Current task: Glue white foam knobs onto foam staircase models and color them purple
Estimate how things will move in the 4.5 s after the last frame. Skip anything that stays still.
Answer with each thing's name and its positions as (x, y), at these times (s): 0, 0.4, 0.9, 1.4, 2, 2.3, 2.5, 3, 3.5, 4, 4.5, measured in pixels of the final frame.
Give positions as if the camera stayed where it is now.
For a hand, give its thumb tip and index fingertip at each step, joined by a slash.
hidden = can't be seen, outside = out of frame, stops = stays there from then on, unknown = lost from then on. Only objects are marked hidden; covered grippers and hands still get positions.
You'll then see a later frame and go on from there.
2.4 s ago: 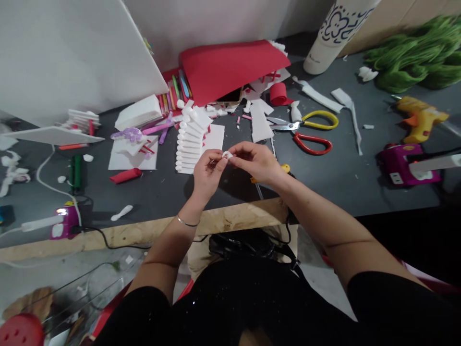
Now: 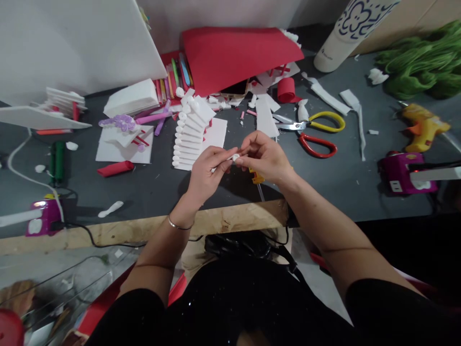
left hand: (234, 163)/(240, 155) (238, 163)/(226, 163) (237, 163)/(232, 152) (232, 158)/(230, 162) (233, 161)/(231, 165) (233, 161)/(231, 165) (233, 161)/(230, 164) (239, 160)/(232, 165) (234, 156)/(226, 164) stops
right hand: (233, 161)/(241, 151) (230, 163)/(231, 157) (234, 154)/(235, 157) (230, 161)/(231, 156) (232, 161)/(234, 158) (232, 163)/(231, 158) (232, 161)/(231, 159) (233, 161)/(233, 161) (233, 159)/(229, 159) (233, 162)/(228, 164) (230, 161)/(224, 158)

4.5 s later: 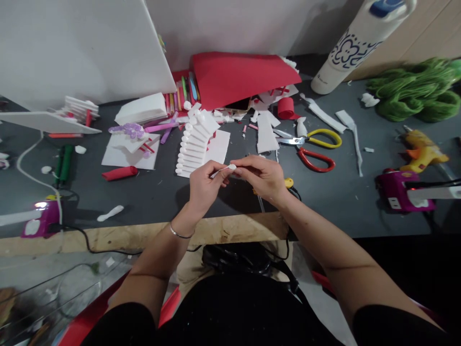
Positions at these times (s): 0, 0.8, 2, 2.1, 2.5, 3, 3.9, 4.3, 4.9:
left hand: (236, 167)/(231, 172) (242, 171)/(236, 171) (238, 169)/(236, 172) (238, 169)/(236, 171) (236, 166)/(234, 170) (235, 167)/(231, 173) (224, 163)/(225, 160) (236, 174)/(239, 169) (231, 165)/(230, 158)
right hand: (232, 170)/(227, 167) (236, 168)/(233, 168) (236, 168)/(234, 170) (237, 168)/(235, 171) (235, 171)/(230, 170) (232, 170)/(230, 168) (234, 166)/(238, 166) (231, 174)/(234, 172) (233, 168)/(232, 165)

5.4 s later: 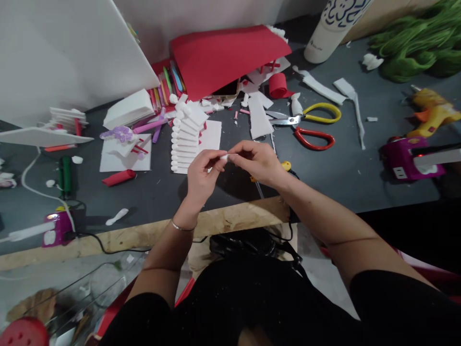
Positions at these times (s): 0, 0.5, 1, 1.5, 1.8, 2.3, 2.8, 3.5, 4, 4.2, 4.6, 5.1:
small rolled white foam strip: (225, 157) (225, 159) (231, 152) (224, 157) (226, 157) (225, 157) (211, 151) (212, 128) (213, 133) (231, 125) (234, 108) (250, 116)
scissors with red and yellow handles: (306, 124) (306, 124) (306, 124) (306, 124) (306, 124) (306, 124) (301, 122) (326, 122) (304, 128) (298, 123) (280, 139) (280, 145)
left hand: (228, 161)/(227, 156) (229, 161)/(227, 161) (216, 152)/(220, 157) (227, 160)/(225, 152) (228, 160)/(226, 156) (226, 160)/(227, 155) (217, 152)/(210, 151) (214, 130)/(215, 138) (214, 137)/(212, 142) (232, 129)/(224, 132) (238, 109)/(231, 114) (259, 114)/(247, 120)
right hand: (226, 157)/(226, 160) (221, 161)/(229, 164) (224, 148)/(233, 156) (222, 155)/(229, 163) (224, 158)/(226, 158) (223, 157)/(230, 159) (287, 132)/(279, 132) (313, 131)/(313, 116) (291, 142)/(295, 124) (282, 136)/(289, 119) (264, 159)/(273, 136) (262, 158)/(268, 141)

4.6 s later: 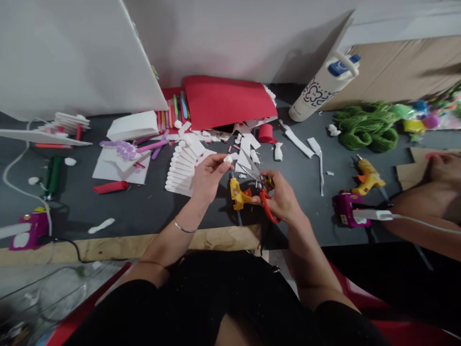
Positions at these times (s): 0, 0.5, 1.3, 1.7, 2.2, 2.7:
small rolled white foam strip: (230, 158) (242, 165) (246, 169) (225, 178) (209, 177) (206, 167)
scissors with red and yellow handles: (262, 184) (262, 188) (272, 182) stops
yellow hot glue gun: (240, 195) (240, 195) (240, 195) (240, 195) (245, 192) (228, 185)
left hand: (233, 162)/(227, 158) (248, 167)/(239, 165) (251, 171)/(245, 170) (229, 180)/(225, 177) (212, 179)/(211, 177) (209, 169)/(208, 167)
right hand: (248, 196)/(258, 177) (247, 194)/(254, 180) (259, 186)/(265, 177) (274, 186)/(274, 171) (249, 201)/(246, 193) (218, 191)/(222, 190)

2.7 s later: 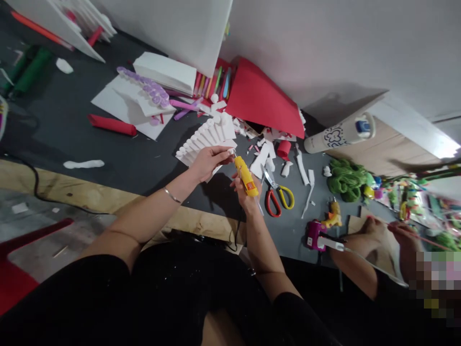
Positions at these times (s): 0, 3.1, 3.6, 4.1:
yellow hot glue gun: (245, 176) (248, 179) (251, 180) (254, 173)
right hand: (234, 178)/(232, 179) (232, 183)/(234, 187) (237, 185)/(238, 188) (237, 176)/(248, 179)

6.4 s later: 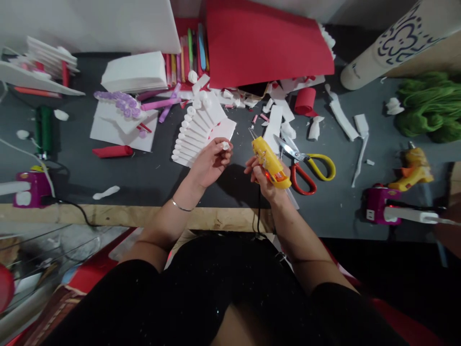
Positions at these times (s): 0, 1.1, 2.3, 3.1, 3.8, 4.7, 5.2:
small rolled white foam strip: (225, 146) (227, 144) (240, 154) (235, 159) (231, 149) (218, 148) (232, 161)
yellow hot glue gun: (270, 162) (257, 168) (270, 164) (268, 166) (266, 169) (256, 160) (253, 160)
left hand: (228, 144)/(224, 147) (231, 146)/(227, 143) (242, 158)/(241, 153) (244, 161)/(235, 161) (237, 152)/(227, 149) (220, 147)/(213, 148) (232, 163)/(226, 164)
right hand: (250, 167)/(247, 174) (240, 173)/(242, 179) (250, 166)/(248, 165) unknown

